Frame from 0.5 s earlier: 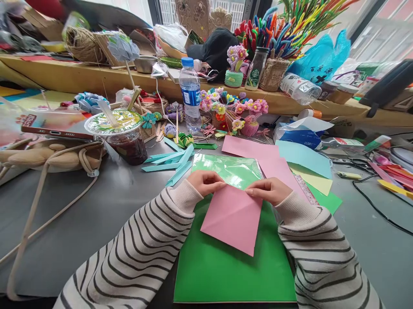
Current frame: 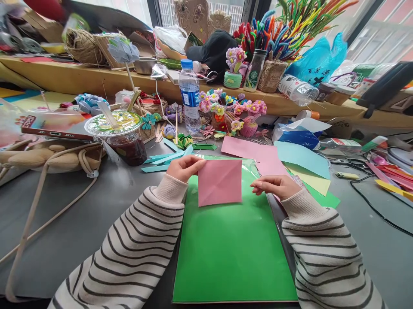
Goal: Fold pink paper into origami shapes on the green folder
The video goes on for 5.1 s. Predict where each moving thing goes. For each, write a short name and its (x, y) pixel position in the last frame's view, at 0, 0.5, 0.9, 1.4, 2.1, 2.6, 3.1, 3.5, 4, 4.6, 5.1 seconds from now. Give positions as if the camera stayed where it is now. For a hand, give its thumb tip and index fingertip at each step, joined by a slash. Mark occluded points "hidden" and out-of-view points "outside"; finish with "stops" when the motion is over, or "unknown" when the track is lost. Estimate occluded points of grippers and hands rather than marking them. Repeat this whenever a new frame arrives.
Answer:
pink origami paper: (220, 182) (227, 176) (231, 175) (232, 181) (229, 185) (231, 185) (232, 177) (235, 184) (232, 204) (230, 209) (229, 209)
left hand: (210, 163)/(207, 165) (210, 161)/(207, 161) (215, 166)/(213, 161) (245, 206)/(231, 160) (239, 191)/(233, 161) (237, 186)/(242, 166) (227, 178)/(229, 163) (227, 181)/(229, 164) (220, 182)/(224, 175) (227, 181)/(227, 182) (227, 181)/(227, 182)
right hand: (255, 184)/(251, 186) (247, 186)/(247, 191) (254, 175)/(255, 183) (244, 182)/(242, 187) (241, 177)/(241, 187) (250, 171)/(247, 180) (260, 168)/(262, 165) (239, 167)/(239, 166) (235, 181)/(234, 183) (231, 181)/(230, 185) (231, 181)/(231, 185)

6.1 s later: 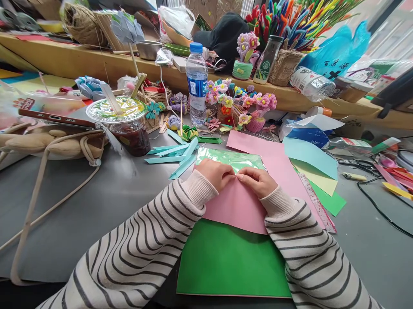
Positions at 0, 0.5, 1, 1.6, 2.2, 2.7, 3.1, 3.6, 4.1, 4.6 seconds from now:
left hand: (233, 175)/(233, 177) (232, 176)/(232, 178) (234, 174)/(232, 176) (233, 177)/(232, 178) (234, 188)/(230, 183) (234, 186)/(230, 183) stops
right hand: (238, 175)/(237, 181) (238, 177)/(237, 181) (238, 176)/(237, 180) (237, 179)/(234, 182) (237, 184)/(233, 185) stops

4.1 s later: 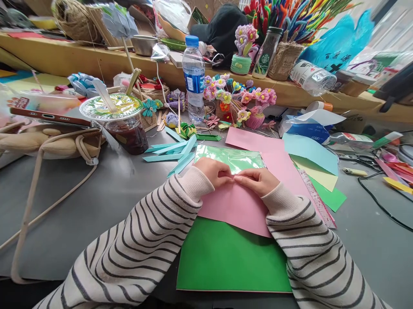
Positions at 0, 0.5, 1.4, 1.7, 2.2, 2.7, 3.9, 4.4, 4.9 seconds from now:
pink origami paper: (234, 206) (234, 207) (235, 208) (237, 208) (237, 209) (237, 209) (235, 190) (235, 172) (235, 173)
left hand: (232, 180)/(230, 179) (233, 181)/(231, 181) (233, 187)/(232, 180) (233, 186)/(232, 179) (233, 187)/(232, 181) (233, 186)/(231, 181) (219, 170)/(214, 160) (214, 159)/(210, 154) (213, 157)/(208, 154)
right hand: (235, 179)/(232, 181) (236, 182)/(233, 184) (236, 189)/(242, 193) (236, 188)/(239, 192) (237, 186)/(237, 192) (237, 186)/(238, 191) (249, 177)/(247, 175) (261, 165)/(260, 167) (259, 164)/(259, 165)

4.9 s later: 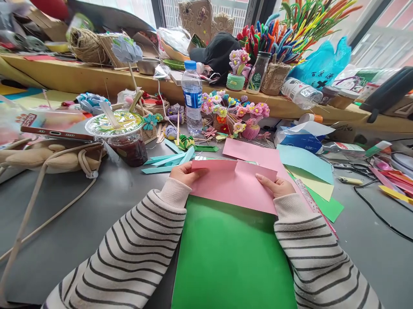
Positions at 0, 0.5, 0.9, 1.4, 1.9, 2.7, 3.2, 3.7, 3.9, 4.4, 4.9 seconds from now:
pink origami paper: (233, 184) (234, 184) (234, 181) (235, 181) (236, 177) (236, 177) (235, 175) (236, 173) stops
left hand: (211, 169)/(206, 165) (211, 169)/(206, 167) (211, 168)/(206, 163) (209, 167)/(205, 168) (216, 176)/(211, 173) (214, 173)/(210, 170) stops

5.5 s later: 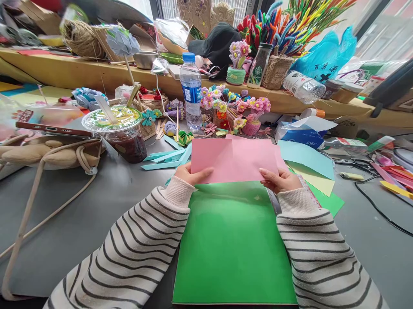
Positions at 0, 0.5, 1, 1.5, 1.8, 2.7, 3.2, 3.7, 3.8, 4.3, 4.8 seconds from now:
pink origami paper: (233, 160) (234, 165) (236, 167) (235, 167) (235, 166) (236, 164) (237, 167) (236, 168) (237, 168) (235, 160) (236, 163)

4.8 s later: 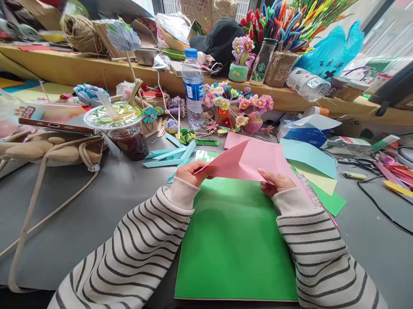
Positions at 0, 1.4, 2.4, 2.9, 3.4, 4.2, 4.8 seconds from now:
pink origami paper: (238, 161) (238, 159) (215, 157) (230, 172) (228, 176) (234, 195) (240, 195)
pink paper square, torn half: hidden hidden (263, 157) (253, 162) stops
left hand: (218, 167)/(215, 169) (221, 171)/(215, 170) (216, 165)/(209, 160) (227, 173)/(225, 178) (212, 157)/(221, 168) (232, 184)/(232, 183) (233, 180)/(230, 179)
right hand: (259, 171)/(261, 171) (259, 171)/(262, 171) (261, 167)/(265, 166) (258, 169)/(254, 159) (252, 179)/(238, 170) (243, 180)/(237, 177) (241, 180)/(239, 177)

